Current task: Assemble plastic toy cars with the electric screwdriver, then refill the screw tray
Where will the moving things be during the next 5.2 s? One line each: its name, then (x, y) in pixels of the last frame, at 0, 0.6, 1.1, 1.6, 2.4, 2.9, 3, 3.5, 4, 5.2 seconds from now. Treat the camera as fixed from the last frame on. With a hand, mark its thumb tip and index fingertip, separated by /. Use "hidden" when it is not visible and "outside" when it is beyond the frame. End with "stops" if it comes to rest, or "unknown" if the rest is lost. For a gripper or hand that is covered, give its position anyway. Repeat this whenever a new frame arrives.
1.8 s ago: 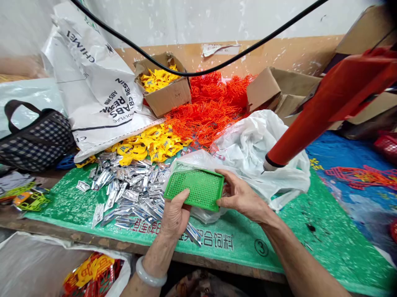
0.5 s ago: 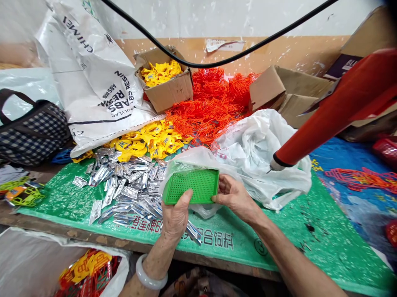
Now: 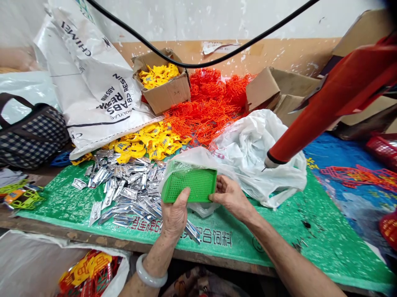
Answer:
left hand: (188, 187)/(176, 172) (185, 184)/(175, 169) (189, 187)/(181, 174) (188, 186)/(182, 172) (192, 186)/(183, 171) (191, 184)/(184, 169) (192, 184)/(185, 169) stops
right hand: (210, 198)/(208, 182) (201, 193)/(206, 178) (200, 193)/(207, 179) (200, 193)/(206, 176) (200, 192)/(212, 175) (201, 191)/(210, 169) (201, 192)/(211, 169) (201, 192)/(213, 173) (201, 192)/(211, 172) (210, 185)/(208, 174)

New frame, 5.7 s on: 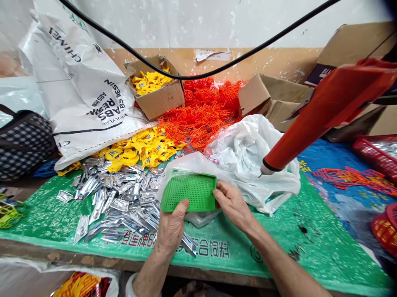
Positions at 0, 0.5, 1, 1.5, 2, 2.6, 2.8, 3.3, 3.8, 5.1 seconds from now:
green perforated screw tray: (189, 193) (190, 195) (194, 204) (188, 195) (191, 197) (192, 200) (189, 196) (191, 195) (190, 195) (195, 197)
left hand: (186, 198)/(180, 181) (195, 203)/(191, 196) (201, 215)/(195, 211) (190, 200)/(188, 189) unknown
right hand: (214, 189)/(211, 196) (214, 190)/(215, 197) (214, 193)/(214, 199) (213, 190)/(216, 199) (212, 190)/(214, 198) (213, 192)/(218, 199) (211, 188)/(215, 196) (210, 187)/(208, 185) (210, 188)/(210, 186) (209, 185)/(209, 182)

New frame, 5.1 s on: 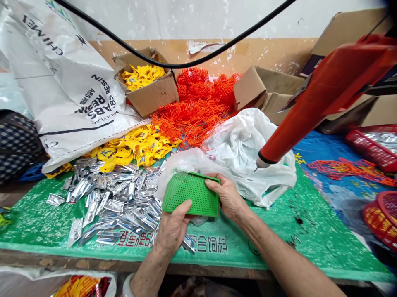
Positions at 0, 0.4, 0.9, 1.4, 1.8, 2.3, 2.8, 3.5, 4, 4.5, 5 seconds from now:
green perforated screw tray: (191, 195) (191, 195) (192, 194) (192, 195) (192, 195) (193, 196) (191, 194) (190, 195) (189, 190) (185, 189) (179, 200)
left hand: (189, 199)/(178, 179) (190, 199)/(179, 179) (191, 199)/(181, 179) (190, 199)/(178, 179) (191, 199)/(182, 179) (193, 202)/(183, 180) (188, 198)/(176, 178) (183, 194)/(180, 181) (175, 223)/(164, 201) (187, 205)/(191, 192) (168, 184)/(168, 174)
right hand: (205, 182)/(205, 178) (205, 182)/(206, 178) (206, 183)/(207, 179) (205, 183)/(206, 178) (206, 183)/(207, 179) (208, 185)/(207, 181) (206, 182)/(205, 179) (206, 185)/(204, 179) (205, 175)/(205, 173) (204, 165)/(197, 169) (193, 186)/(189, 186)

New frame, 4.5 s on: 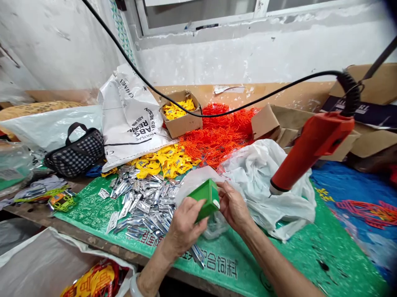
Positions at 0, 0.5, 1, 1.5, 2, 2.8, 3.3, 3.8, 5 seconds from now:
green perforated screw tray: (203, 200) (197, 209) (197, 217) (194, 221) (192, 221) (192, 221) (194, 217) (195, 220) (198, 234)
left hand: (204, 214)/(208, 203) (191, 193)/(191, 186) (200, 199)/(197, 191) (201, 204)/(199, 198) (201, 206)/(200, 199) (191, 211)/(190, 202) (192, 207)/(190, 198) (199, 211)/(192, 201) (200, 229)/(202, 207)
right hand: (221, 183)/(214, 186) (210, 200)/(206, 199) (209, 203)/(206, 207) (207, 211)/(203, 213) (204, 213)/(202, 217) (219, 212)/(219, 213) (201, 220)/(198, 225) (204, 222)/(203, 228) (209, 210)/(207, 215)

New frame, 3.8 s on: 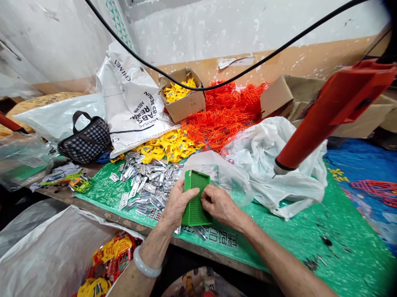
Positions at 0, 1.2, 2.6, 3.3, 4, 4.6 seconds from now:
green perforated screw tray: (197, 199) (199, 211) (197, 211) (197, 210) (202, 213) (195, 211)
left hand: (200, 190)/(193, 182) (201, 207)/(202, 187) (200, 210)/(202, 188) (198, 213)/(198, 181) (205, 216)/(202, 182) (198, 212)/(193, 183)
right hand: (206, 201)/(204, 205) (211, 190)/(208, 194) (214, 193)/(211, 197) (212, 192)/(208, 194) (211, 191)/(209, 195) (211, 188)/(207, 191)

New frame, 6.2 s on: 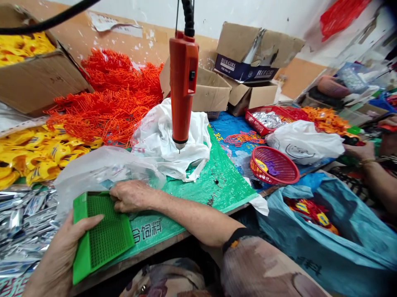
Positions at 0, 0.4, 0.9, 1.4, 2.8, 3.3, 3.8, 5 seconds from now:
green perforated screw tray: (103, 233) (106, 235) (101, 243) (103, 246) (94, 230) (97, 233) (107, 233) (103, 247)
left hand: (115, 215)/(104, 198) (116, 219)/(102, 199) (91, 229)/(88, 204) (84, 227)/(83, 202) unknown

